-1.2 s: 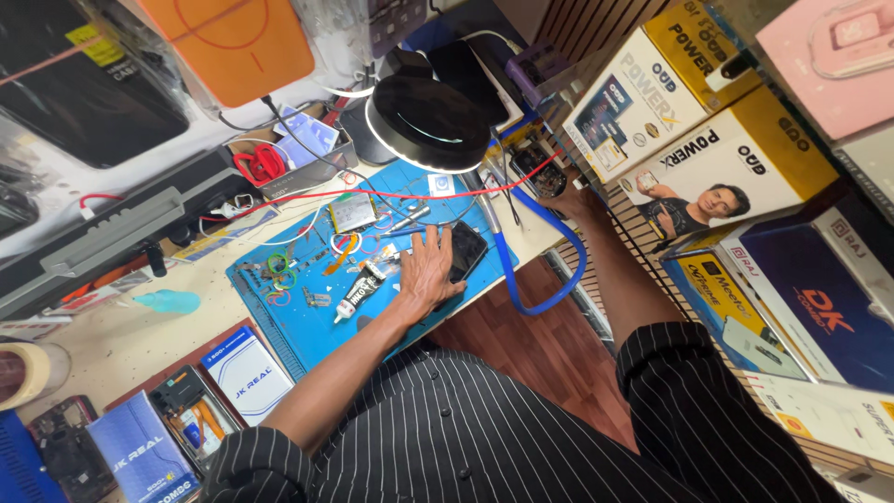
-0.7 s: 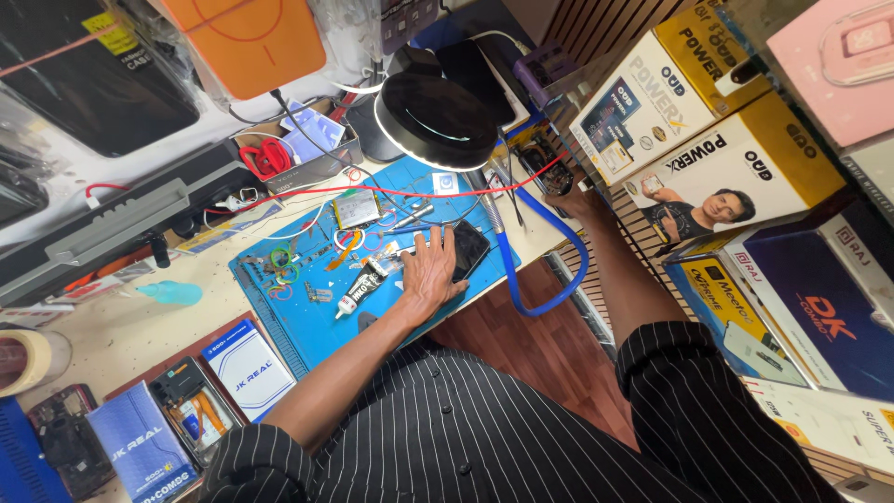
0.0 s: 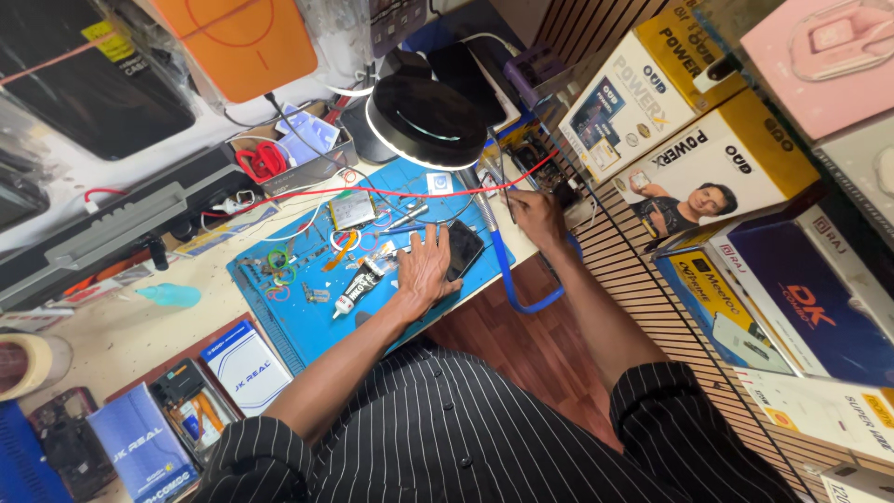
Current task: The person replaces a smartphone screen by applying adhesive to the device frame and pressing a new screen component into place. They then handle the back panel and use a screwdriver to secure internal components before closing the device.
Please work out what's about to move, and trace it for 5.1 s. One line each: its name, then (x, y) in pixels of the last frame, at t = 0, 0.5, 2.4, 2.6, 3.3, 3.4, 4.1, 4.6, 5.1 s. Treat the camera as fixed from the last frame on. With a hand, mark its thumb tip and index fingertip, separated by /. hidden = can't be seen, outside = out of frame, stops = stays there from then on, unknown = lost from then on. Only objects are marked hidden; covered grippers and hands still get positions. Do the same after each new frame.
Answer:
black smartphone: (455, 253) (445, 265) (238, 331) (284, 314) (305, 297) (311, 293) (293, 307) (301, 307) (297, 293)
left hand: (462, 284)/(442, 225) (453, 293)/(435, 231) (239, 319)/(249, 287) (301, 292)/(304, 282) (298, 280)/(299, 274) (298, 282)/(300, 275) (265, 285)/(295, 276) stops
right hand: (508, 203)/(510, 196) (491, 206)/(506, 195) (104, 318)/(115, 297) (231, 273)/(235, 272) (334, 290)/(329, 278) (334, 283)/(331, 274) (321, 285)/(327, 293) (330, 267)/(331, 256) (304, 314)/(321, 264)

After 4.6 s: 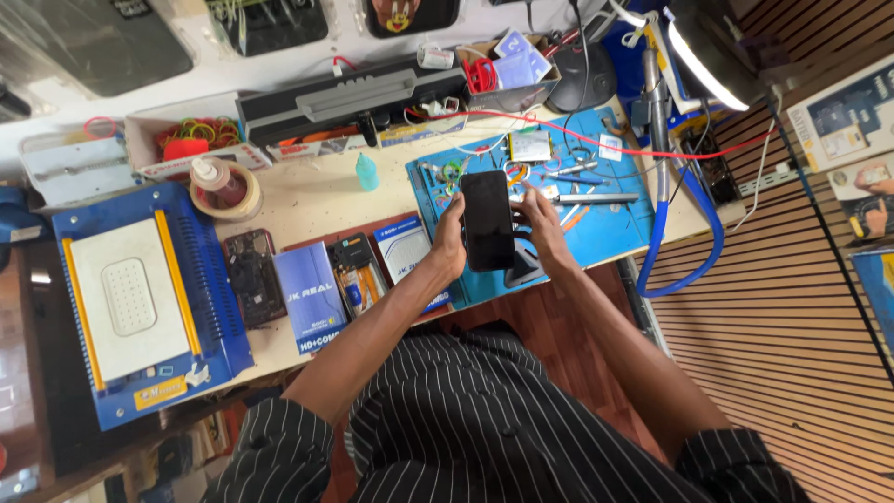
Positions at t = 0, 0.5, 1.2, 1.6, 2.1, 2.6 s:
black smartphone: (487, 221) (502, 203) (426, 200) (421, 196) (387, 181) (377, 179)
small teal bottle: (366, 173) (366, 173) (366, 173) (368, 173) (333, 174) (334, 175)
left hand: (461, 193)/(483, 192) (473, 189)/(493, 188) (376, 224)/(362, 214) (377, 181)/(351, 157) (341, 180)/(322, 165) (342, 187)/(302, 154)
right hand: (532, 190)/(517, 185) (495, 227)/(517, 187) (448, 233)/(445, 186) (441, 222)/(433, 173) (404, 207)/(399, 162) (399, 170)/(400, 133)

